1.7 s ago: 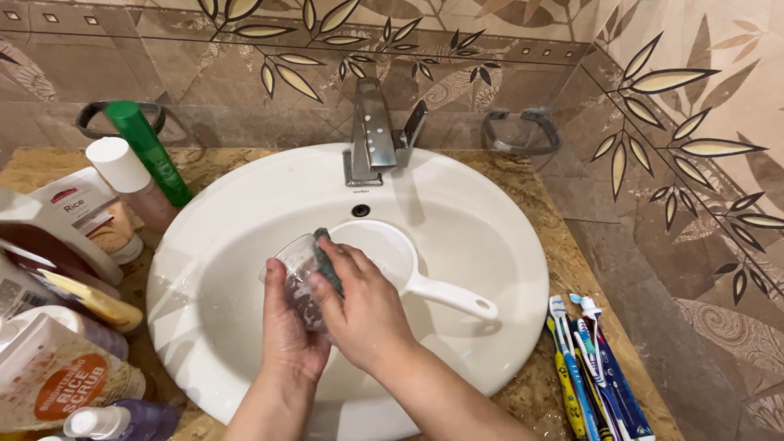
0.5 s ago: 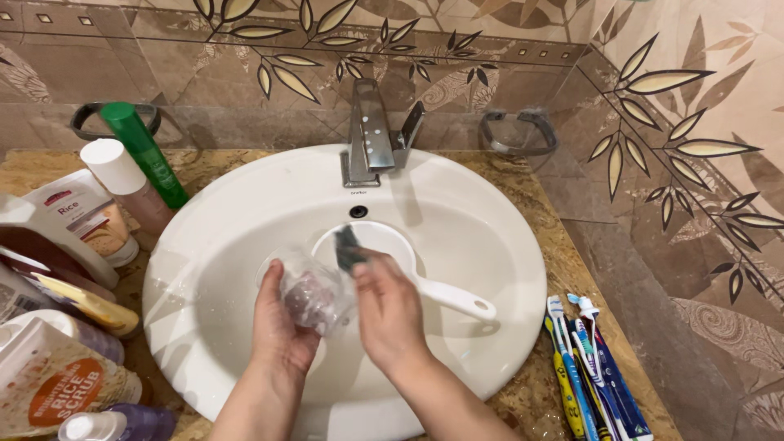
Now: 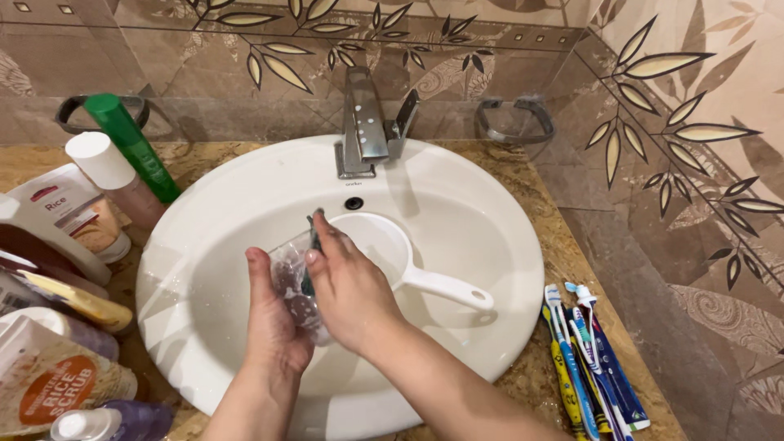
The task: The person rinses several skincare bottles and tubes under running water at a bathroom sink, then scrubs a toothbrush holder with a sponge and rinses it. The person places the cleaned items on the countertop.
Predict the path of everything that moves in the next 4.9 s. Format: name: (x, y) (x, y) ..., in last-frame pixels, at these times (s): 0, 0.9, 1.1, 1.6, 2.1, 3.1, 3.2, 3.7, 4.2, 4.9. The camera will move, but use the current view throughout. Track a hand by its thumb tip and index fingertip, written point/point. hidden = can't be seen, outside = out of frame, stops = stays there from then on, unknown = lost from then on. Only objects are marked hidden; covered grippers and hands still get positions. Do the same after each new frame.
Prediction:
clear toothbrush holder cup: (298, 282) (283, 266) (298, 278) (315, 275) (328, 279) (265, 274) (261, 273) (138, 312) (194, 340) (273, 232)
dark green scouring sponge: (311, 260) (332, 268) (345, 275) (308, 290) (329, 292) (347, 280) (350, 284) (283, 393) outside outside
white plastic scoop with handle: (365, 254) (365, 254) (365, 254) (365, 254) (365, 254) (358, 266) (360, 271) (293, 383) outside outside
left hand: (244, 252)/(306, 245) (244, 257)/(271, 239) (294, 274)/(284, 234) (335, 308)/(319, 248) (351, 313)/(328, 243) (300, 294)/(238, 250) (298, 296)/(227, 249) (238, 325)/(46, 270) (283, 363)/(120, 307) (322, 264)/(240, 207)
right hand: (312, 260)/(318, 217) (338, 254)/(336, 266) (356, 247)/(359, 270) (310, 290)/(310, 279) (357, 238)/(350, 282) (367, 315)/(362, 315) (370, 321)/(364, 321) (341, 435)/(336, 433) outside (305, 417)/(301, 391)

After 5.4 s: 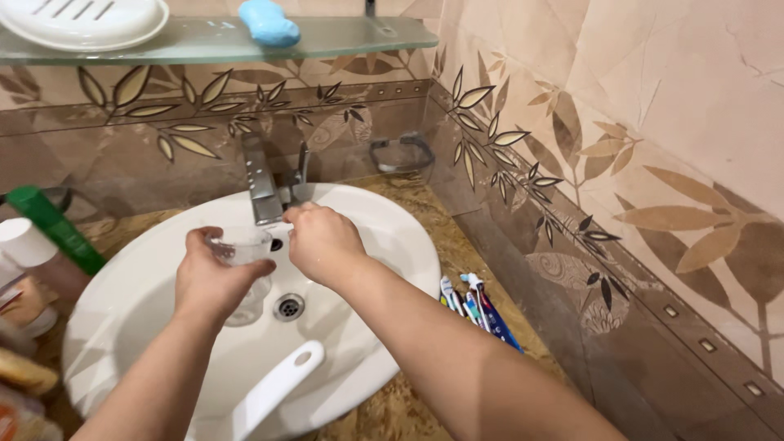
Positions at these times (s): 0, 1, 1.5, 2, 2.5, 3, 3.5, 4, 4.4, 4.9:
clear toothbrush holder cup: (241, 249) (280, 247) (282, 261) (284, 272) (280, 253) (264, 249) (282, 256) (265, 257) (272, 267) (269, 259)
left hand: (270, 266)/(212, 233) (297, 258)/(266, 225) (250, 237)/(270, 250) (299, 266)/(285, 257) (281, 290)/(256, 261) (242, 241)/(251, 251) (260, 232)/(247, 238) (260, 258)/(251, 258) (273, 250)/(273, 254) (272, 262)/(279, 266)
right hand: (296, 234)/(288, 221) (322, 203)/(316, 177) (261, 231)/(284, 227) (258, 221)/(274, 222) (267, 256)/(279, 216) (266, 223)/(285, 214) (300, 231)/(296, 245) (261, 226)/(277, 237) (269, 214)/(276, 220) (260, 217)/(273, 219)

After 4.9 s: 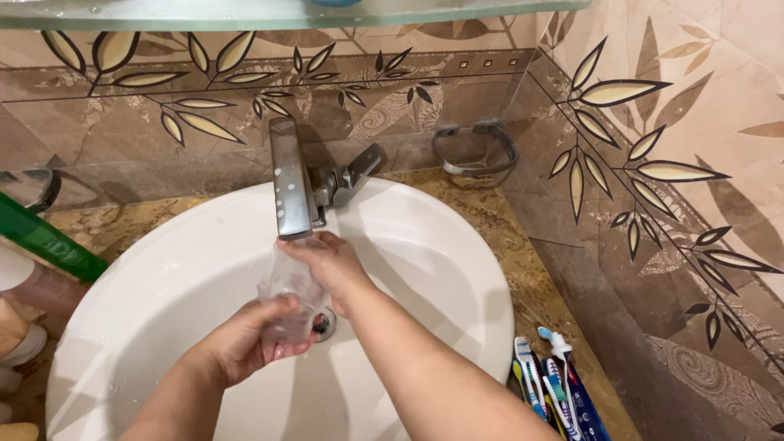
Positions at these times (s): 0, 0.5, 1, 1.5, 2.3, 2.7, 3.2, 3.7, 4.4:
clear toothbrush holder cup: (292, 298) (279, 270) (291, 282) (305, 300) (292, 296) (280, 281) (297, 280) (296, 268) (286, 275)
left hand: (295, 306)/(303, 298) (273, 309)/(268, 290) (284, 272)/(274, 264) (320, 328)/(287, 266) (296, 341)/(281, 288) (254, 277)/(267, 285) (266, 261)/(257, 267) (261, 293)/(275, 286) (254, 268)/(247, 257)
right hand: (283, 246)/(299, 241) (261, 293)/(294, 237) (322, 242)/(310, 256) (301, 262)/(313, 278) (272, 287)/(296, 243) (279, 269)/(305, 238) (321, 250)/(307, 260) (280, 295)/(302, 238) (290, 301)/(310, 239)

